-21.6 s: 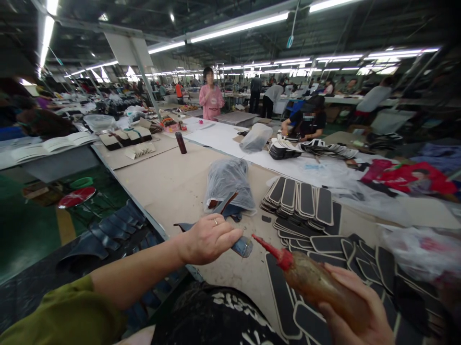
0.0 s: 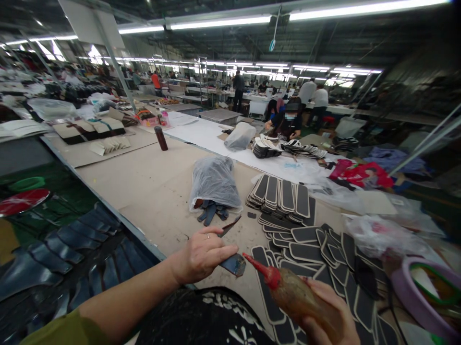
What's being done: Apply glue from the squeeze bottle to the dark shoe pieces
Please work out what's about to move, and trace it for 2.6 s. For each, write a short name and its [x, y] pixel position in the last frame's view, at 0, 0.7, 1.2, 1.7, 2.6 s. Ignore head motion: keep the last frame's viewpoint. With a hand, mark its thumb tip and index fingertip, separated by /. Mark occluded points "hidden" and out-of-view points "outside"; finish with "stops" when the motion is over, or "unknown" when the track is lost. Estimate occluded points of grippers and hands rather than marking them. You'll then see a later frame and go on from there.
glue squeeze bottle with red nozzle: [301, 301] [289, 303] [286, 303] [286, 294] [276, 248]
dark blue shoe piece: [230, 265] [230, 266] [230, 261] [214, 243] [242, 242]
thin dark blade tool: [229, 227] [231, 230] [229, 227] [221, 197] hidden
left hand: [222, 254]/[237, 251] [223, 256]/[240, 251] [221, 251]/[238, 249] [228, 198]/[231, 203] [230, 253]/[234, 228]
right hand: [307, 310]/[311, 290] [300, 316]/[299, 292] [295, 316]/[292, 292] [299, 292]/[284, 274] [286, 248]/[272, 238]

